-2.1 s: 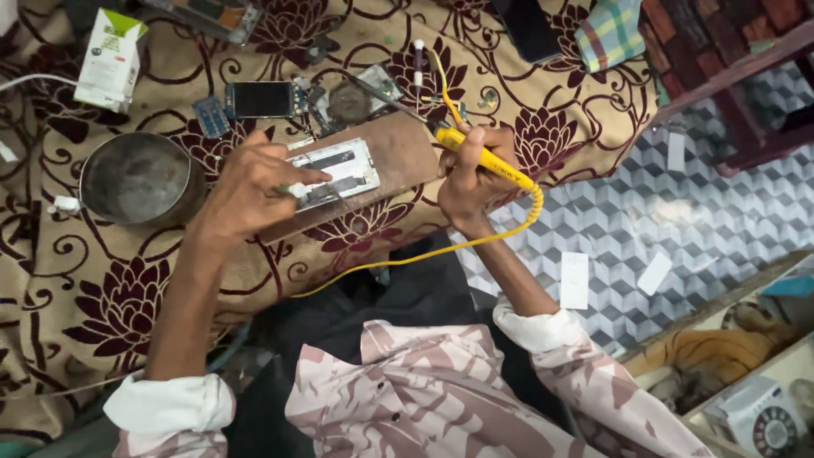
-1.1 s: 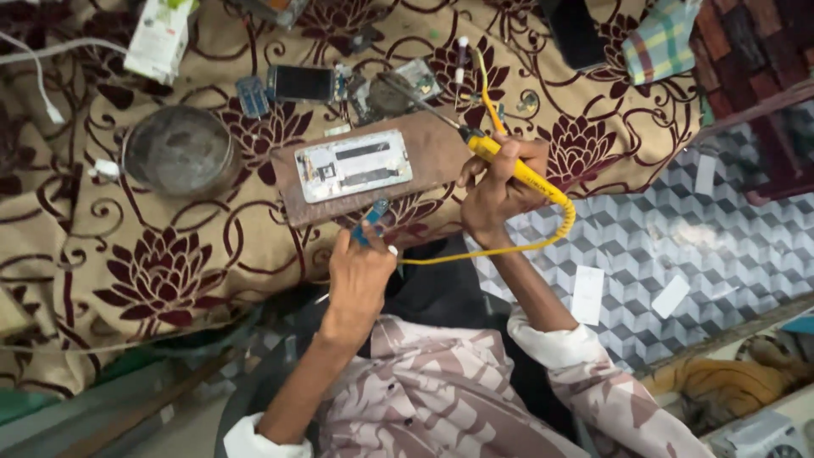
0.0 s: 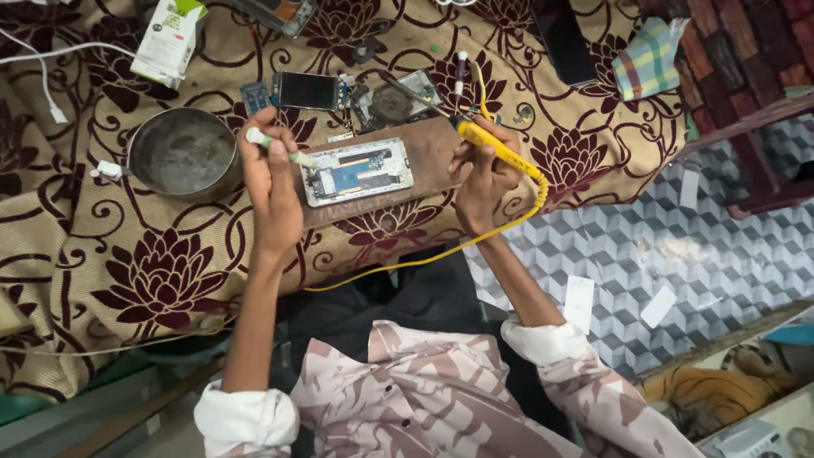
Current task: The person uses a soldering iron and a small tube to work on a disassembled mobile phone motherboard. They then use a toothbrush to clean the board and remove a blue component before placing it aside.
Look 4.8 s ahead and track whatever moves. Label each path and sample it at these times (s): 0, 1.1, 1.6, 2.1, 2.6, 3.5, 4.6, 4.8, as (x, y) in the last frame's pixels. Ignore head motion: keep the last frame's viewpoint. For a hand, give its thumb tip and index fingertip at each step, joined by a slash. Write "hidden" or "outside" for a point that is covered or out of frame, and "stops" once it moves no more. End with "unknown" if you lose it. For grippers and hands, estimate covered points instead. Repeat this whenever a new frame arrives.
yellow soldering iron: (490, 145) (483, 144) (499, 130) (490, 141) (489, 144) (483, 145) (482, 151) (490, 153)
green screwdriver with white cap: (282, 149) (273, 171) (291, 181) (291, 179) (281, 179) (283, 177) (286, 184) (276, 182)
left hand: (274, 144)/(277, 118) (261, 174)/(275, 157) (292, 190)/(293, 167) (291, 181)/(292, 162) (280, 180)/(288, 163) (282, 183)/(290, 166) (286, 187)/(289, 168) (279, 187)/(282, 171)
right hand: (493, 144)/(481, 127) (495, 144)/(476, 129) (506, 115)/(484, 124) (487, 126)/(469, 129) (487, 128)/(469, 130) (480, 132)/(467, 131) (477, 138)/(467, 138) (478, 150)/(481, 134)

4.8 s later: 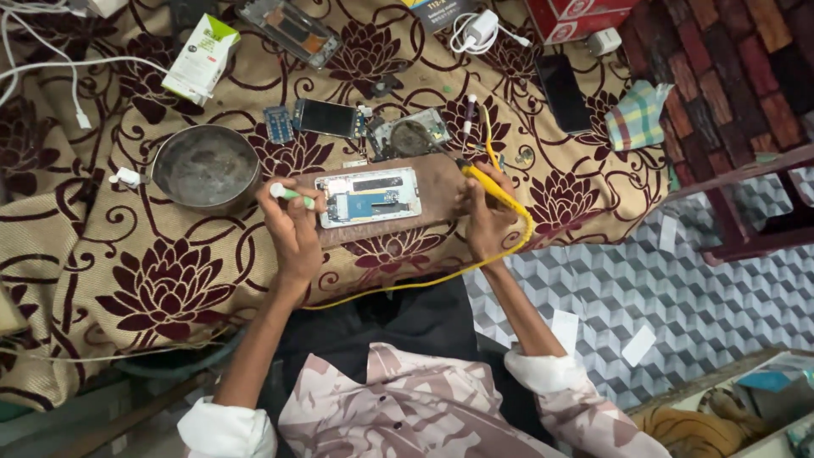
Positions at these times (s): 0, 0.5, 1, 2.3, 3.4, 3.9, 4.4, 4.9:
yellow soldering iron: (488, 184) (494, 203) (492, 207) (494, 205) (496, 206) (481, 172) (469, 176) (477, 178)
green screwdriver with white cap: (293, 195) (294, 201) (299, 212) stops
left hand: (297, 199)/(299, 185) (301, 202)/(294, 184) (312, 214)/(313, 187) (306, 214)/(314, 182) (313, 217)/(319, 184) (313, 214)/(321, 185) stops
right hand: (478, 181)/(481, 167) (509, 191)/(485, 197) (506, 193)/(483, 201) (510, 198)/(484, 202) (504, 192)/(491, 201) (473, 155)/(477, 176) (450, 151)/(468, 168) (460, 153)/(470, 176)

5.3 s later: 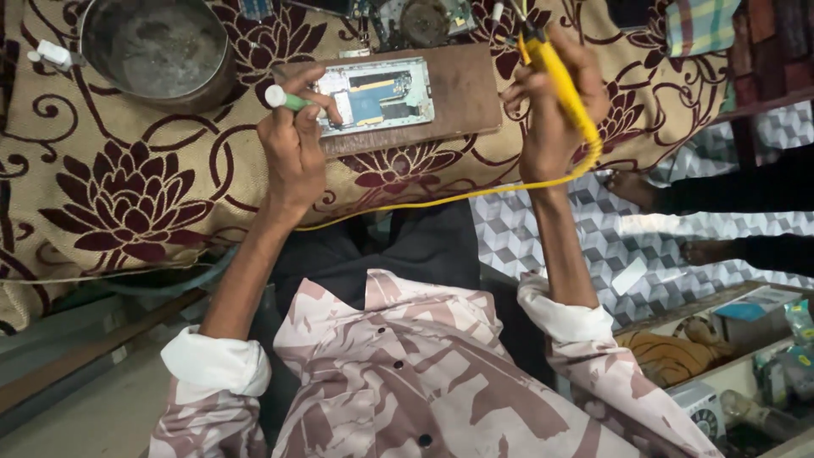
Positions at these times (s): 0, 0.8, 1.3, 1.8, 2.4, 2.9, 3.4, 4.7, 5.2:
yellow soldering iron: (549, 66) (539, 95) (545, 102) (536, 109) (575, 97) (536, 118) (535, 119) (530, 116) (514, 88)
right hand: (542, 68)/(550, 33) (565, 83)/(535, 85) (567, 96)/(546, 91) (553, 93)/(541, 94) (590, 101)/(567, 83) (557, 106)/(535, 107) (554, 104)/(535, 109) (539, 99)/(525, 108) (502, 68)/(503, 91)

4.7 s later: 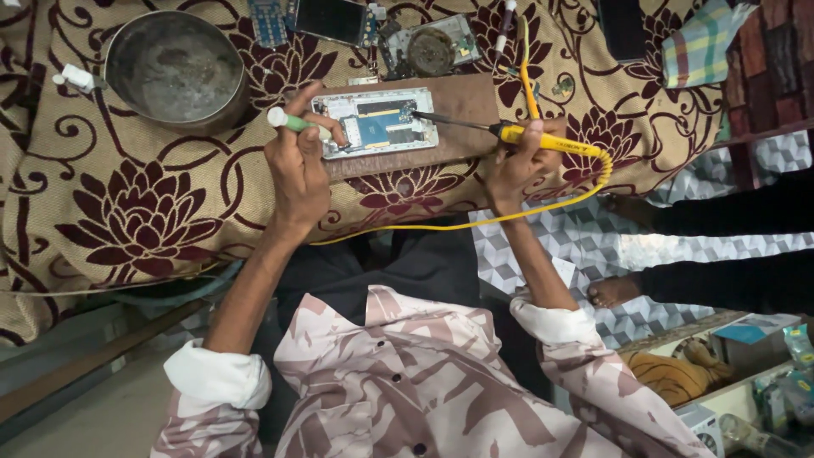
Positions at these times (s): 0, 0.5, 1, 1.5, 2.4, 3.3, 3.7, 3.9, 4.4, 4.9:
yellow soldering iron: (529, 137) (514, 113) (502, 72) (500, 63) (514, 90) (523, 103) (518, 107) (507, 111) stops
right hand: (539, 122)/(525, 130) (502, 94)/(503, 115) (480, 49)/(487, 58) (478, 47)/(491, 63) (495, 68)/(505, 98) (517, 89)/(512, 85) (506, 89)/(501, 84) (498, 90)/(491, 87) (498, 93)/(491, 92) (509, 94)/(497, 98)

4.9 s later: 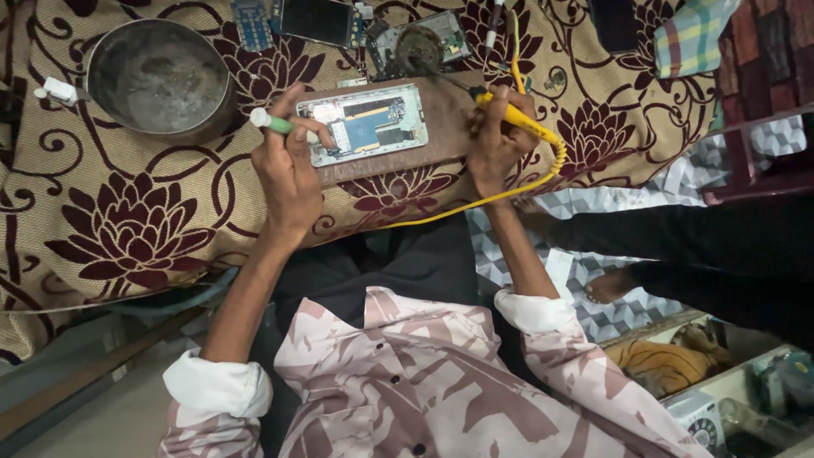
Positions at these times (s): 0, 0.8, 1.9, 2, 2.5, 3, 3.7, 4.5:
yellow soldering iron: (506, 111) (509, 113) (518, 150) (518, 148) (515, 148) (516, 144) (494, 86) (484, 66)
left hand: (302, 123)/(305, 90) (299, 122)/(307, 89) (299, 124)/(306, 88) (298, 126)/(305, 89) (295, 125)/(301, 92) (294, 122)/(306, 97) (307, 117)/(319, 99) (407, 140)/(416, 60)
right hand: (504, 93)/(491, 97) (502, 94)/(492, 98) (530, 137)/(505, 136) (530, 136)/(506, 135) (529, 135)/(506, 139) (518, 124)/(502, 133) (473, 78)/(473, 96) (458, 54)/(469, 76)

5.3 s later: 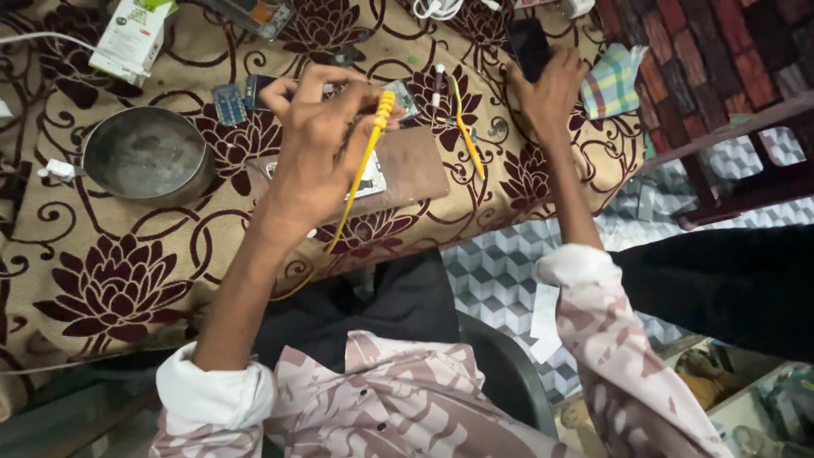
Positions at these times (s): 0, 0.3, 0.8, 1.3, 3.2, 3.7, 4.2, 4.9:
yellow soldering iron: (384, 104) (368, 99) (365, 106) (361, 110) hidden (127, 189) (183, 194) (183, 194)
right hand: (506, 65)/(553, 51) (512, 57)/(555, 63) (508, 58)/(555, 56) (511, 65)/(558, 63) (402, 227)/(419, 219) (383, 250)/(396, 255) (396, 233)/(415, 234) (404, 237)/(428, 229)

